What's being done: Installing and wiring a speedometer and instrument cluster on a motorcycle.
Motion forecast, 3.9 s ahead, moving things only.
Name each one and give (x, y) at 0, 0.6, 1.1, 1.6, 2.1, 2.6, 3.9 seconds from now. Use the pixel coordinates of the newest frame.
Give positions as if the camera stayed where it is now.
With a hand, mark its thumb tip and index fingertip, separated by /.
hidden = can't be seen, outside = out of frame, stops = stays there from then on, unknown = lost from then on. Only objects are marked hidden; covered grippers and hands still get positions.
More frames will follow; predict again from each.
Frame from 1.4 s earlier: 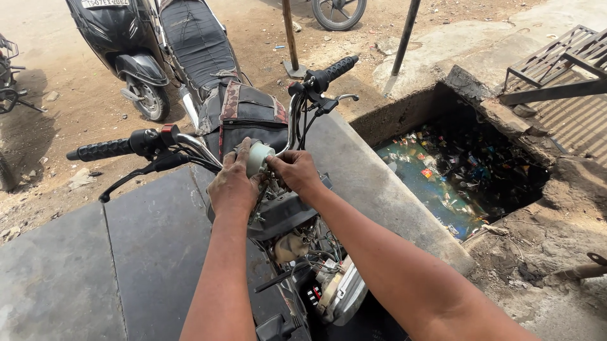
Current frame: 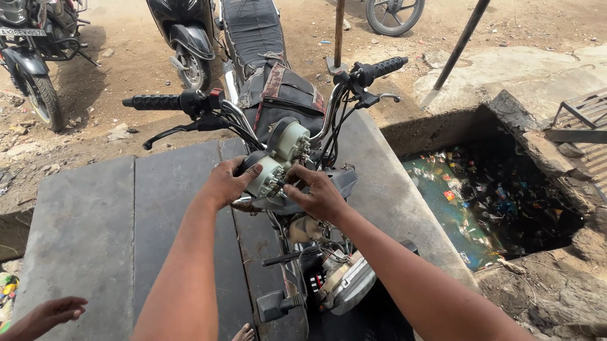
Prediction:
left hand: (260, 167)/(249, 160) (124, 165)/(67, 153) (136, 240)/(111, 239) (249, 186)/(241, 157) (244, 186)/(243, 154) stops
right hand: (285, 188)/(289, 183) (280, 187)/(285, 182) (281, 188)/(285, 183) (286, 181)/(283, 179) (281, 187)/(284, 182) (273, 186)/(282, 179) (293, 137)/(316, 99)

